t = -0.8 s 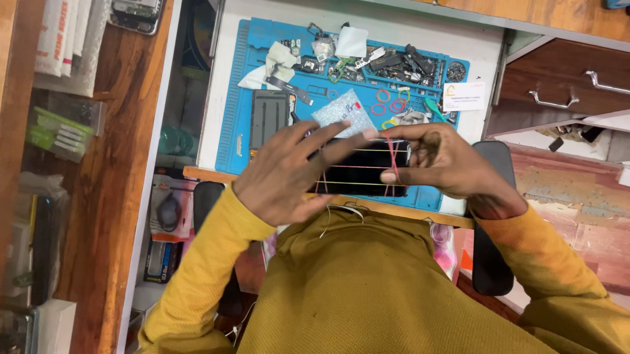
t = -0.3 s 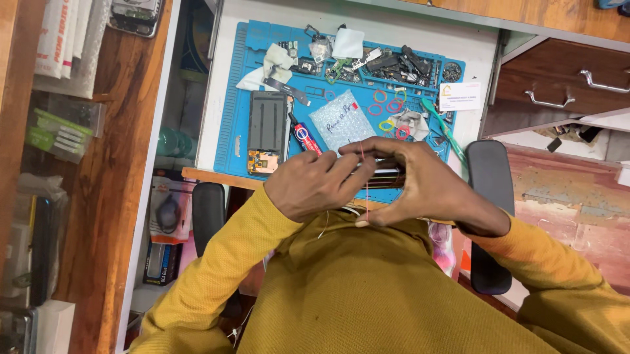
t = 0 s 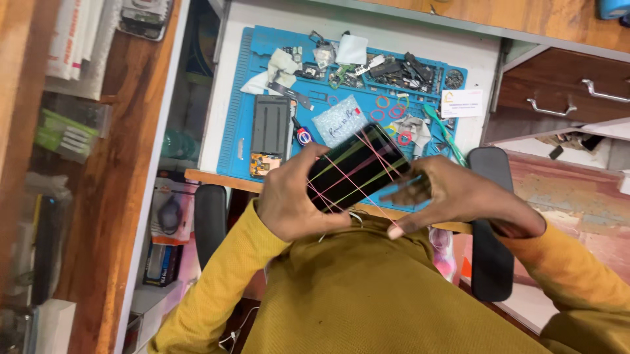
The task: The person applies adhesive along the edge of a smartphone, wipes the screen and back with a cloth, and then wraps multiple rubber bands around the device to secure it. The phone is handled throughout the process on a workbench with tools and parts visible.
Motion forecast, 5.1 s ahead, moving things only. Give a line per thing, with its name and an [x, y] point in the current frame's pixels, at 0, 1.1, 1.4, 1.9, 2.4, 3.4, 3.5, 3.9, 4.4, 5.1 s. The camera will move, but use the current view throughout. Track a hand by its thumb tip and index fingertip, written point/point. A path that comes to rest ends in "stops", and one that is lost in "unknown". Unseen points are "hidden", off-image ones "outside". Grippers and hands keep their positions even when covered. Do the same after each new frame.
black smartphone: [356, 169] [393, 148] [410, 180] [363, 148] [364, 145] [358, 122] [369, 120] [388, 133] [378, 147] [366, 156]
pink rubber band: [375, 169] [463, 152] [426, 160] [375, 137] [385, 111] [371, 83] [370, 74] [376, 83] [366, 100] [360, 111]
left hand: [349, 207]/[333, 155] [403, 194]/[364, 119] [371, 194]/[404, 151] [355, 198]/[347, 118] [366, 188]/[357, 130] [379, 163]/[355, 100] [364, 155]/[353, 97] [365, 176]/[331, 76] [356, 171]/[336, 75] [343, 177]/[327, 73]
right hand: [398, 232]/[379, 187] [406, 186]/[468, 66] [413, 200]/[391, 145] [432, 131]/[403, 107] [395, 154]/[406, 88] [401, 138]/[407, 81] [407, 140]/[409, 82] [424, 160]/[424, 87] [414, 155]/[405, 104] [416, 182]/[392, 122]

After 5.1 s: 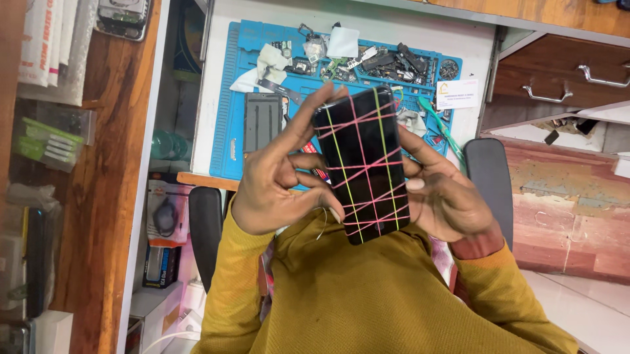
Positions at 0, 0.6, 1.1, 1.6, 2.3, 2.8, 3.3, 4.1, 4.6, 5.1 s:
black smartphone: [362, 165] [392, 178] [423, 187] [438, 192] [378, 209] [391, 259] [391, 258] [388, 152] [354, 141] [331, 145]
pink rubber band: [355, 120] [390, 147] [426, 177] [442, 185] [372, 167] [389, 221] [391, 217] [390, 102] hidden hidden
left hand: [339, 189]/[319, 84] [355, 208]/[353, 120] [398, 239]/[388, 144] [392, 236]/[395, 158] [347, 206]/[336, 143] [357, 261]/[348, 200] [352, 260]/[345, 186] [328, 123]/[343, 82] [354, 131]/[337, 90] [333, 126]/[335, 103]
right hand: [415, 190]/[389, 128] [440, 193]/[413, 145] [448, 222]/[461, 146] [485, 187]/[443, 150] [423, 189]/[356, 190] [444, 240]/[370, 235] [447, 235]/[370, 229] [440, 142]/[373, 125] [393, 139]/[406, 87] unknown

